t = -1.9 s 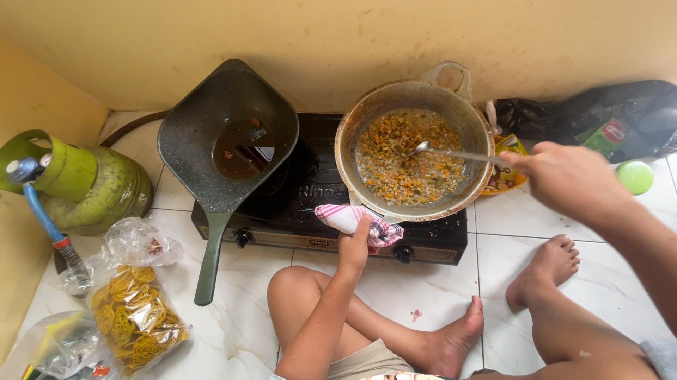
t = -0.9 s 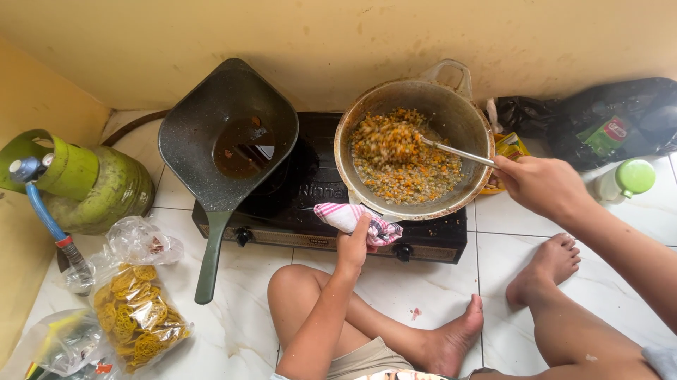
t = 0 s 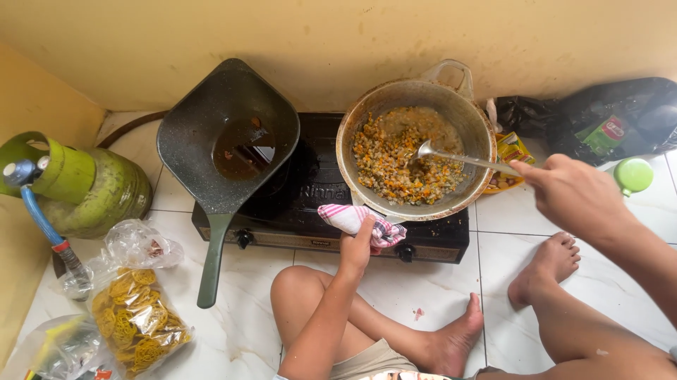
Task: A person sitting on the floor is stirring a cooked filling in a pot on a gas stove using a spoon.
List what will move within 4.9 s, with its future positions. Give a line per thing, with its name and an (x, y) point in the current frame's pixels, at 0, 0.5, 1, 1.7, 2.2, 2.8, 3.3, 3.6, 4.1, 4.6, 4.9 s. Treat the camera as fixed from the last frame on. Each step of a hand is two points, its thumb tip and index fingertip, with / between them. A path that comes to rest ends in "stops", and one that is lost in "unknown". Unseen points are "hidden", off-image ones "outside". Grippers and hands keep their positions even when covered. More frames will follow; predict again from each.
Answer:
long-handled metal spoon: (465, 159) (452, 166) (461, 192) (462, 190) (463, 187) (451, 160) (465, 192) (493, 169) (451, 155) (450, 177) (470, 195)
pink and white checked cloth: (359, 223) (357, 220) (360, 216) (356, 218) (352, 221) (355, 213) (352, 211) (351, 212) (352, 210) (356, 211) (354, 216)
right hand: (539, 184)/(512, 166) (535, 179)/(494, 165) (509, 243)/(497, 217) (540, 185)/(519, 174) (532, 157)/(504, 159) (508, 186)/(502, 175) (520, 217)/(525, 224) (558, 196)/(547, 189) (475, 166)/(477, 170) (501, 226)/(490, 207) (530, 254)/(518, 224)

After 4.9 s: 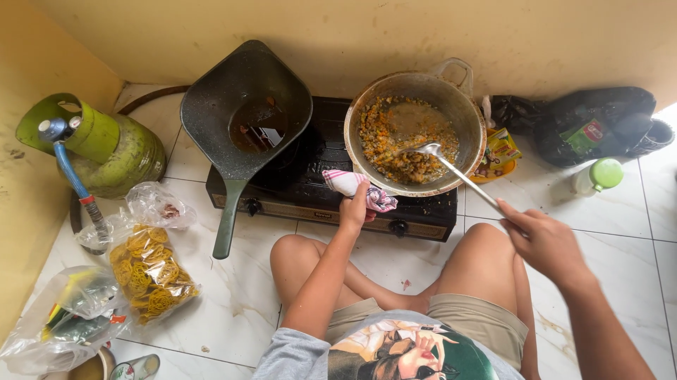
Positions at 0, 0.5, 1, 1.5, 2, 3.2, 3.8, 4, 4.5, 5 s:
long-handled metal spoon: (459, 174) (452, 183) (449, 196) (431, 171) (404, 153) (414, 130) (475, 177) (465, 187) (453, 164) (407, 150)
right hand: (506, 226)/(498, 201) (492, 224)/(481, 206) (501, 237)/(489, 221) (475, 204)/(475, 199) (460, 160)/(434, 150) (440, 156)/(439, 149) (518, 217)/(521, 216) (501, 224)/(504, 216) (487, 189)/(486, 176) (448, 171)/(442, 159)

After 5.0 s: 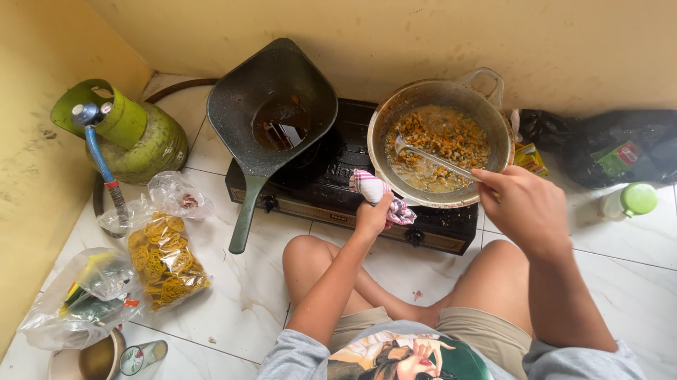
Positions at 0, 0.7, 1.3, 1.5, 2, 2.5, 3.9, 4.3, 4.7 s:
long-handled metal spoon: (438, 160) (468, 152) (494, 159) (472, 169) (463, 175) (473, 195) (500, 177) (459, 167) (431, 155)
right hand: (481, 186)/(475, 173) (491, 186)/(490, 180) (516, 200)/(517, 212) (493, 200)/(490, 200) (483, 220)/(483, 203) (516, 252)/(512, 229) (567, 201)/(562, 189) (507, 152)/(494, 146) (481, 168)/(468, 165)

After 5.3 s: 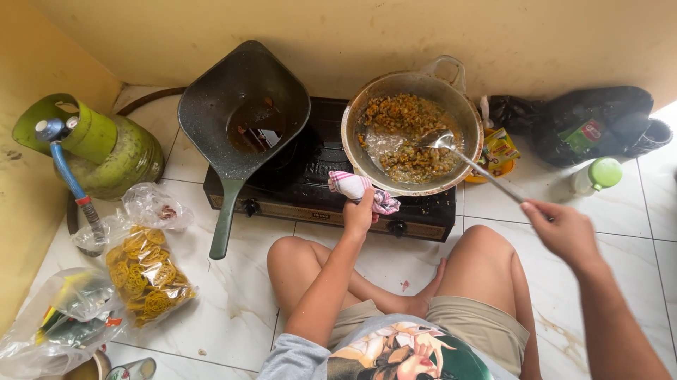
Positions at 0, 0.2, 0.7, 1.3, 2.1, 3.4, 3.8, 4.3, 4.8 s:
long-handled metal spoon: (478, 169) (516, 165) (455, 176) (444, 162) (482, 130) (462, 181) (486, 193) (452, 169) (489, 191)
right hand: (526, 207)/(526, 206) (572, 204)/(574, 187) (492, 206)/(492, 195) (480, 206)/(480, 189) (514, 171)/(513, 155) (512, 224)/(506, 209) (544, 226)/(534, 209) (489, 204)/(485, 191) (541, 215)/(528, 198)

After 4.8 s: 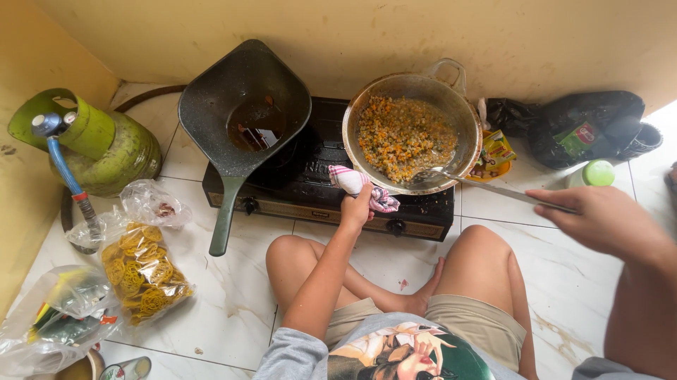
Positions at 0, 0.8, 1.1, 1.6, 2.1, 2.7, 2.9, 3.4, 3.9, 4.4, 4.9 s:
long-handled metal spoon: (489, 188) (485, 163) (488, 141) (482, 138) (441, 156) (454, 151) (469, 145) (406, 142) (449, 171) (461, 188) (454, 144)
right hand: (541, 211)/(527, 195) (537, 186)/(515, 171) (550, 173)/(521, 151) (519, 146)/(533, 155) (491, 134)/(473, 131) (498, 174)/(502, 163) (520, 162)/(524, 152) (431, 159)/(435, 158) (479, 211)/(477, 212) (496, 222)/(493, 209) (486, 179)/(488, 163)

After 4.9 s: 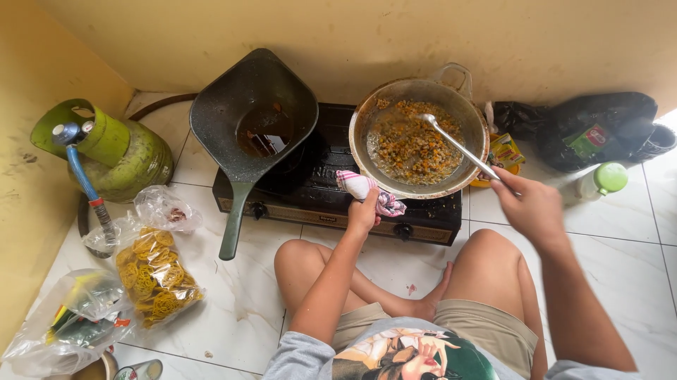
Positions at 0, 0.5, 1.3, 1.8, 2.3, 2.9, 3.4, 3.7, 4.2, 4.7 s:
long-handled metal spoon: (461, 149) (423, 139) (460, 156) (445, 160) (458, 186) (452, 194) (448, 177) (466, 162) (466, 177) (469, 189)
right hand: (494, 183)/(496, 168) (440, 177)/(441, 164) (481, 170)/(480, 170) (471, 198)/(470, 184) (500, 239)/(495, 217) (478, 237)/(476, 221) (471, 218)/(472, 200) (496, 211)/(496, 188) (501, 221)/(496, 207) (499, 229)/(492, 215)

